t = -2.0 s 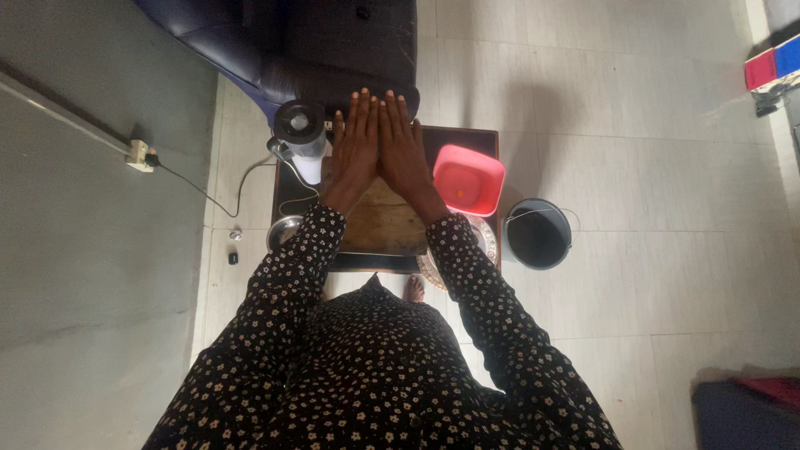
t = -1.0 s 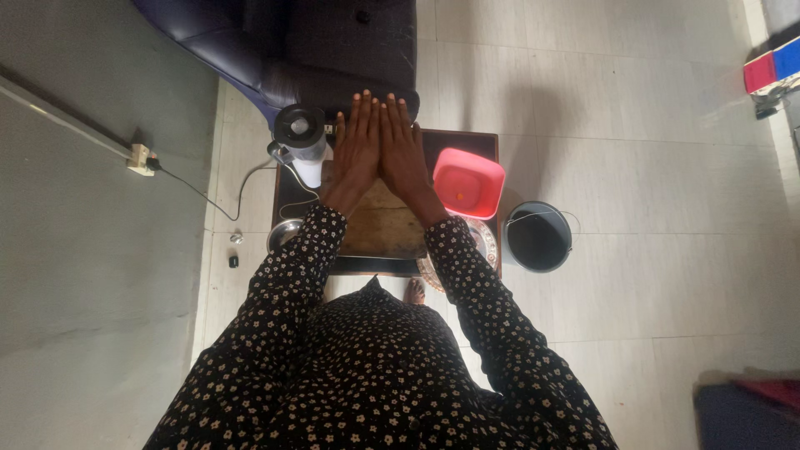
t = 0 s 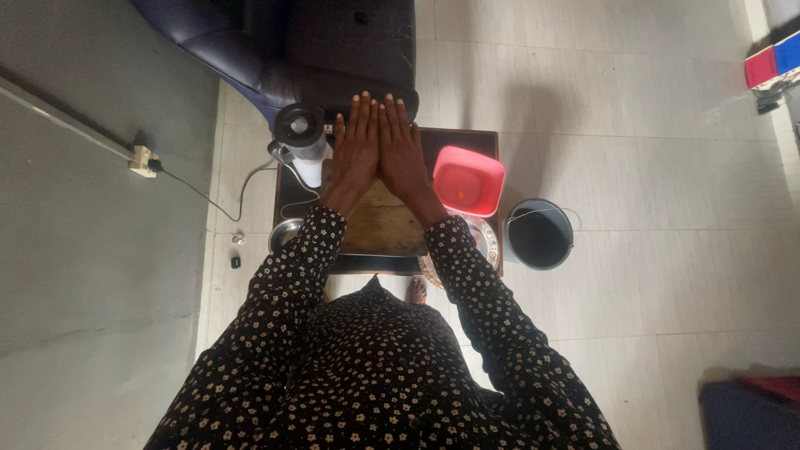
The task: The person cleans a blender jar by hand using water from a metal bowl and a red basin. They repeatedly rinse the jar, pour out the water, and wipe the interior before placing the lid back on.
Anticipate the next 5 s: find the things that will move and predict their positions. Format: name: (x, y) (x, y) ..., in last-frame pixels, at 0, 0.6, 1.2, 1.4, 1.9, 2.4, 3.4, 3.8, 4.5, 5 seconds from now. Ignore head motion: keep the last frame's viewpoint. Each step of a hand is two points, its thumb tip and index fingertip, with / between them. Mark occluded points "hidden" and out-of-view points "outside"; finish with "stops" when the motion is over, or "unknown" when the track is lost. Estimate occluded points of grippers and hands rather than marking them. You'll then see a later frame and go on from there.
black blender lid: (299, 124) (299, 124) (299, 124) (299, 124) (299, 124) (299, 124) (297, 142) (301, 135) (301, 135) (291, 124)
white blender base: (311, 167) (311, 167) (311, 167) (311, 167) (311, 167) (311, 167) (317, 186) stops
white blender cord with plug: (296, 201) (296, 201) (296, 201) (296, 201) (296, 201) (296, 201) (296, 201) (296, 201) (283, 185) (247, 154)
left hand: (378, 152)/(373, 103) (374, 151)/(373, 102) (386, 147)/(376, 97) (379, 151)/(376, 103) (370, 155)/(365, 124) (406, 158)/(404, 130) (287, 171)/(273, 160) (275, 159)/(268, 158) (279, 112)/(275, 112) (226, 110)/(222, 111)
right hand: (378, 150)/(383, 105) (382, 148)/(382, 104) (377, 140)/(383, 98) (376, 143)/(385, 102) (338, 151)/(365, 116) (410, 136)/(391, 122) (374, 200)/(367, 201) (361, 220)/(361, 219) (317, 187)/(327, 170) (265, 142)/(275, 98)

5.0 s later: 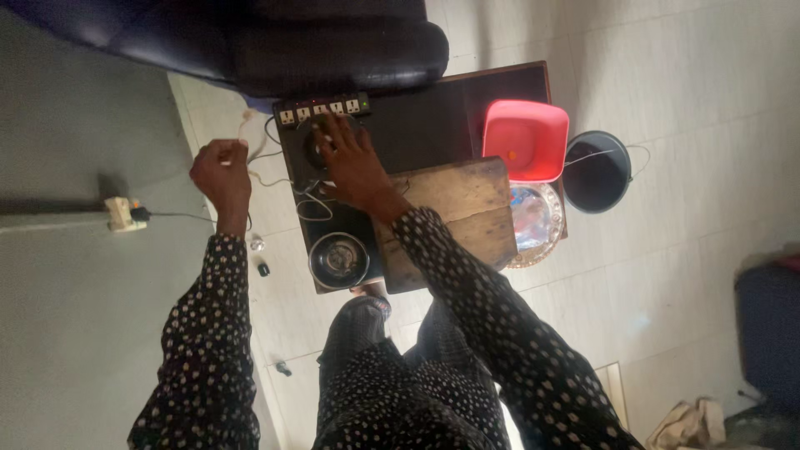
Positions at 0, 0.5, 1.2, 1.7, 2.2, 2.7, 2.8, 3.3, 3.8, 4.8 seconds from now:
clear blender jar: (332, 153) (332, 153) (332, 153) (349, 165) (356, 162) (360, 147) (361, 147) (340, 134) (326, 137) (311, 152)
black blender lid: (335, 143) (343, 147) (343, 147) (352, 155) (361, 149) (413, 72) (439, 62) (401, 135) hidden hidden
white blender cord with plug: (278, 183) (307, 215) (355, 212) stops
left hand: (243, 142)/(237, 145) (291, 216)/(288, 219) (326, 200)/(299, 190) (338, 192)/(323, 182) (345, 192)/(334, 188) (348, 186)/(340, 181) (350, 186)/(338, 179) (331, 174)/(317, 167) (309, 177)/(297, 163) (326, 207)/(288, 171)
right hand: (317, 189)/(317, 125) (365, 163)/(364, 154) (386, 194)/(375, 176) (357, 191)/(352, 161) (364, 187)/(356, 161) (427, 92)/(413, 78) (450, 82)/(434, 68) (402, 147)/(407, 131) (371, 121)/(376, 123) (309, 193)/(293, 115)

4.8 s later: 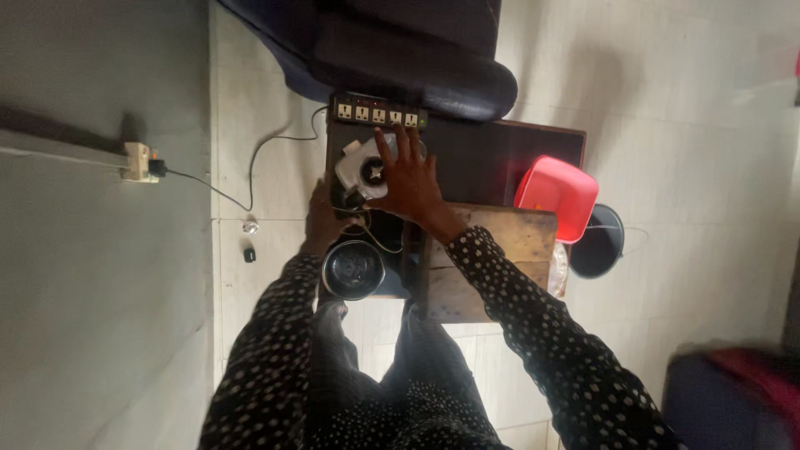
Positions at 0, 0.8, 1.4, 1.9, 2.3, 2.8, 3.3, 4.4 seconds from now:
clear blender jar: (382, 169) (378, 164) (440, 139) (464, 134) (467, 141) (453, 150) (481, 143) (389, 164)
left hand: (356, 218)/(330, 173) (377, 184)/(349, 149) (354, 183)/(328, 158) (330, 241)/(320, 226) (332, 266)/(323, 252) (351, 247)/(344, 236) (430, 179)/(418, 145) (333, 180)/(324, 170)
right hand: (366, 208)/(378, 128) (375, 208)/(378, 131) (432, 180)/(446, 96) (443, 149)/(486, 102) (444, 158)/(485, 112) (451, 186)/(461, 119) (466, 185)/(486, 110) (447, 200)/(468, 159)

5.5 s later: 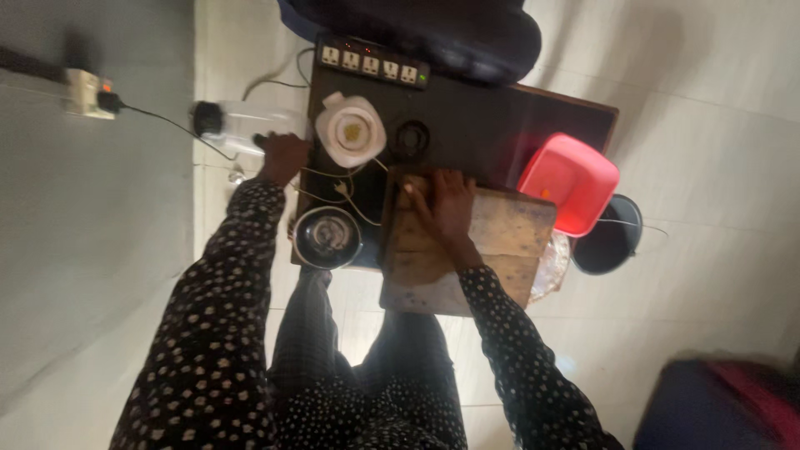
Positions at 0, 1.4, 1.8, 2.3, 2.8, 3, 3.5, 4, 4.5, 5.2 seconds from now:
clear blender jar: (250, 127) (210, 95) (265, 110) (319, 135) (147, 144) (212, 93) (324, 139) (302, 146) (301, 143) (428, 216)
red plastic basin: (569, 184) (569, 184) (569, 184) (569, 184) (569, 184) (569, 184) (569, 184) (549, 192) (608, 168) (449, 238)
wooden cutting board: (466, 246) (466, 246) (466, 246) (466, 246) (466, 246) (457, 256) (457, 257) (462, 273) stops
left hand: (305, 155)/(302, 157) (257, 119)/(248, 115) (205, 135)/(215, 164) (240, 137)/(242, 153) (260, 131)/(241, 127) (293, 155)/(286, 150) (350, 201)/(346, 195) (355, 192)/(354, 191) (350, 200)/(345, 190) (338, 229)/(346, 258)
right hand: (409, 190)/(428, 178) (410, 189)/(427, 178) (414, 186)/(430, 172) (356, 159)/(371, 100) (488, 202)/(506, 173) (513, 224)/(524, 206) (520, 227)/(525, 210) (562, 237)/(570, 237) (621, 244)/(624, 228) (486, 301)/(498, 290)

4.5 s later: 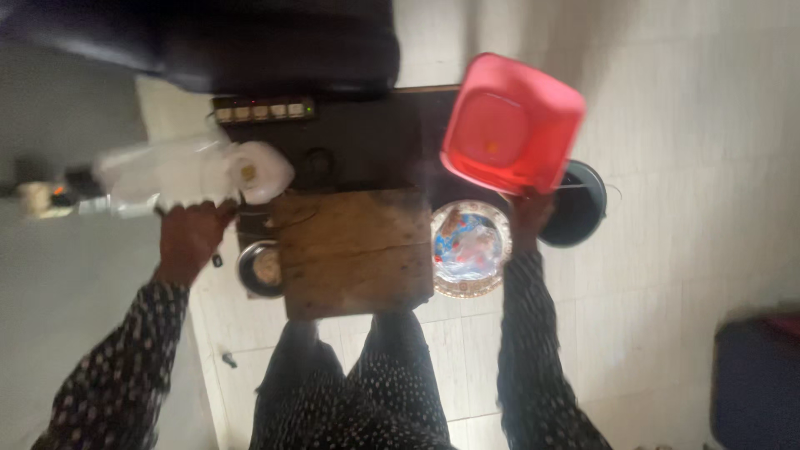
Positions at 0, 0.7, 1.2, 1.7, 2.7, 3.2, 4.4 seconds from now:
clear blender jar: (162, 175) (215, 199) (348, 251) (327, 264) (322, 276) (306, 259) (300, 266)
red plastic basin: (512, 124) (371, 231) (344, 248) stops
metal bowl: (262, 269) (262, 269) (262, 269) (262, 269) (262, 269) (262, 269) (188, 252)
left hand: (230, 213)/(227, 206) (137, 227)/(156, 251) (293, 257)/(307, 260) (276, 284)/(285, 274) (323, 276)/(304, 241) (212, 253)/(199, 245) (196, 271)/(172, 267)
right hand: (543, 193)/(549, 176) (410, 282)/(423, 269) (391, 297)/(405, 279) (368, 304)/(374, 267) (331, 267)/(331, 233) (296, 250)/(291, 215) (315, 261)/(285, 210)

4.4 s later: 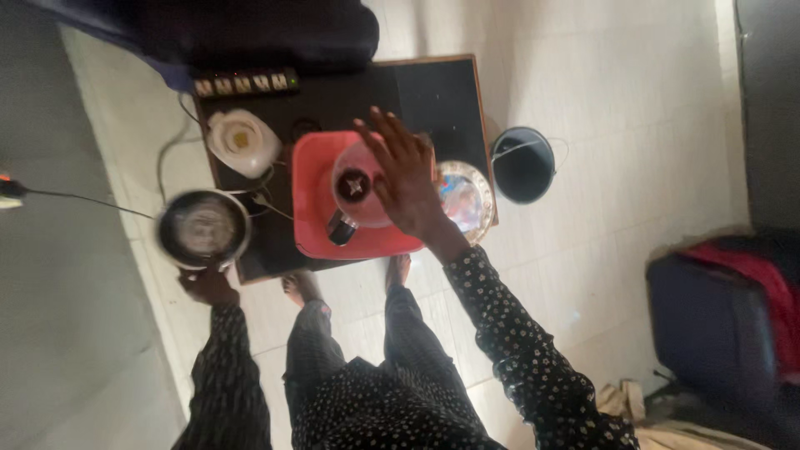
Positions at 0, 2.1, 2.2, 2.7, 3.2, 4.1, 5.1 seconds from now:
clear blender jar: (371, 183) hidden (415, 124) (374, 150) (405, 184) (401, 199) (407, 195)
metal bowl: (202, 230) (512, 148) (527, 151) (566, 168) (508, 187) (485, 171) (499, 169)
right hand: (380, 181)/(360, 122) (516, 160)/(525, 151) (525, 166)/(533, 156) (587, 185)/(594, 166) (558, 220)/(552, 187) (538, 193)/(531, 150) (536, 214)/(564, 166)

